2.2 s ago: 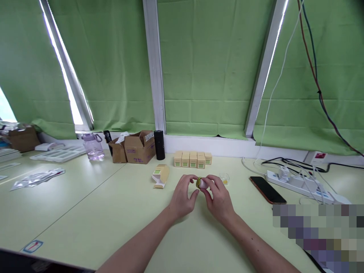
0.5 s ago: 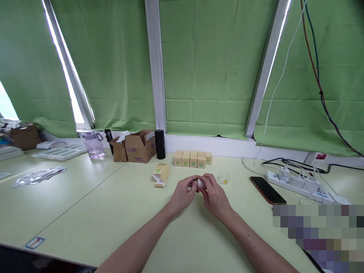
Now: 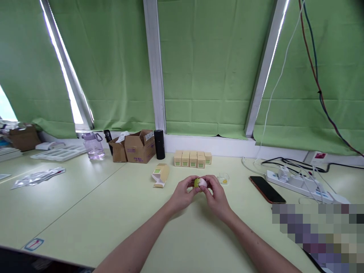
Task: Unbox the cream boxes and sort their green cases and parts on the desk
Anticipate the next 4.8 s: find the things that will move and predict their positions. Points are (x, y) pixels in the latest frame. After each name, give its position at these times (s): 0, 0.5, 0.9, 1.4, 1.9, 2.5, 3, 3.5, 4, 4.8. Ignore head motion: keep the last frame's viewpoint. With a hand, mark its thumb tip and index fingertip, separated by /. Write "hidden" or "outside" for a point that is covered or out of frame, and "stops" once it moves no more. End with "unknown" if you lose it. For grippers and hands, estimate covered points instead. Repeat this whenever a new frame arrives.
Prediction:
green plastic case shell: (197, 183) (198, 182) (193, 177) (192, 177) (192, 177) (192, 177) (194, 177) (200, 182) (200, 183) (203, 185)
small pale pink roll: (203, 184) (211, 176) (215, 175) (214, 175) (212, 168) (210, 176) hidden hidden hidden hidden
left hand: (203, 187)/(202, 180) (199, 183)/(199, 177) (194, 179)/(193, 171) (194, 178)/(192, 171) (194, 178)/(192, 172) (194, 179)/(191, 171) (196, 181)/(192, 173) (203, 191)/(196, 181) (201, 185)/(200, 185) (197, 185)/(197, 178)
right hand: (202, 185)/(200, 181) (213, 175)/(210, 174) (219, 174)/(213, 172) (214, 176)/(212, 169) (215, 171)/(212, 162) (216, 179)/(209, 171) (197, 189)/(198, 177) (200, 192)/(202, 180) stops

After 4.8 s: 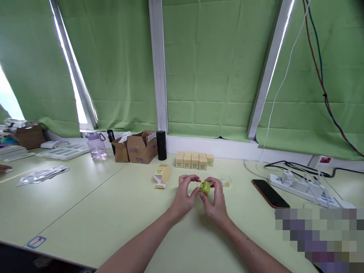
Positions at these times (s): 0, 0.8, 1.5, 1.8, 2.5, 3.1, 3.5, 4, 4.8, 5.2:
left hand: (199, 187)/(199, 180) (199, 189)/(200, 188) (200, 191)/(199, 193) (200, 191)/(198, 193) (200, 189)/(200, 183) (198, 192)/(200, 178) (197, 192)/(202, 180) (197, 192)/(205, 184) stops
right hand: (203, 192)/(206, 182) (203, 194)/(203, 183) (201, 195)/(201, 185) (201, 195)/(201, 185) (200, 192)/(202, 180) (202, 191)/(204, 178) (204, 192)/(200, 182) (209, 189)/(201, 188) (209, 188)/(204, 190) (209, 188)/(204, 191)

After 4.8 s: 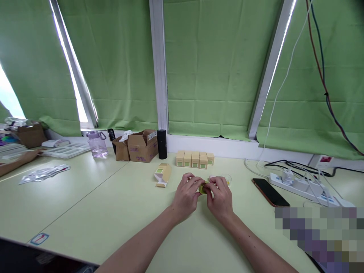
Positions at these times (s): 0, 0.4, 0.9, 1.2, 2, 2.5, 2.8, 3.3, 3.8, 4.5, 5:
green plastic case shell: (202, 188) (203, 187) (202, 187) (203, 186) (202, 184) (196, 179) (193, 175) (189, 173) (188, 172) (187, 170) (186, 169)
tiny yellow-green plastic part: hidden hidden hidden hidden hidden (200, 187) (208, 180) (199, 178) (195, 178) stops
left hand: (197, 191)/(207, 183) (197, 190)/(206, 183) (196, 189)/(205, 182) (196, 189)/(204, 180) (196, 187)/(203, 179) (192, 183)/(196, 173) (191, 181)/(191, 170) (187, 178)/(185, 168) (187, 177)/(186, 169) (187, 171)/(185, 177) (183, 171)/(185, 176)
right hand: (210, 187)/(204, 189) (209, 186)/(204, 189) (208, 186)/(204, 189) (208, 187)/(204, 190) (207, 187)/(203, 189) (205, 190)/(201, 192) (213, 180)/(209, 181) (205, 175)/(202, 177) (200, 177)/(196, 179) (194, 207)/(193, 209) (194, 208)/(191, 208)

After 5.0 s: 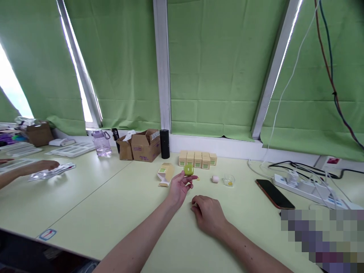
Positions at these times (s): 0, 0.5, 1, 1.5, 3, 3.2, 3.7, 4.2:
green plastic case shell: (188, 169) (187, 162) (183, 173) stops
left hand: (185, 170)/(187, 175) (186, 168)/(188, 166) (181, 176)/(184, 178) (183, 180)/(183, 181) (182, 176)/(185, 175) (189, 183)/(190, 185) (192, 190)/(193, 189) (192, 191)/(193, 189)
right hand: (196, 208)/(193, 207) (196, 208)/(193, 206) (196, 208)/(193, 207) (196, 208)/(193, 207) (198, 206)/(194, 205) (207, 187)/(203, 189) (221, 164)/(216, 159) (218, 164)/(214, 157)

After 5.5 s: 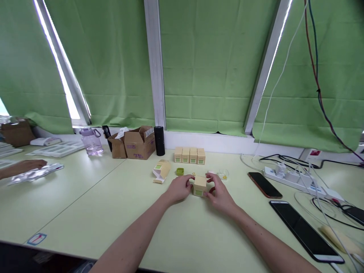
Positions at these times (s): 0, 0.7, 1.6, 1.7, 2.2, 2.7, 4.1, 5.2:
left hand: (190, 187)/(195, 181) (189, 183)/(193, 185) (199, 190)/(196, 180) (201, 190)/(198, 180) (204, 190)/(203, 181) (201, 186)/(203, 184) (200, 191)/(201, 181) (199, 190)/(200, 173)
right hand: (207, 193)/(205, 176) (211, 185)/(209, 179) (214, 182)/(212, 175) (214, 181)/(212, 174) (211, 184)/(211, 174) (210, 189)/(210, 175) (220, 178)/(214, 170) (211, 187)/(204, 181)

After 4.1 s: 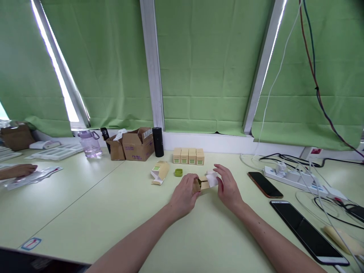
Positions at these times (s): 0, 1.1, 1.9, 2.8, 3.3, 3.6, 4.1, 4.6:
cream box with green label: (202, 183) (199, 183) (199, 185) (194, 177) (190, 169) (193, 172) (193, 172) (200, 179)
green case with clear cover: hidden (200, 183) (206, 187) (209, 180) (207, 188) (204, 195) stops
left hand: (198, 192)/(199, 181) (197, 191)/(199, 173) (201, 197)/(205, 178) (191, 184)/(193, 167) (190, 177)/(184, 161) (192, 173)/(187, 162) (186, 170)/(189, 167) (193, 174)/(196, 170)
right hand: (219, 179)/(213, 170) (210, 187)/(203, 182) (209, 186)/(207, 188) (214, 174)/(214, 177) (208, 180)/(208, 184) (205, 188)/(204, 191) (205, 188)/(202, 186) (204, 182)/(202, 181)

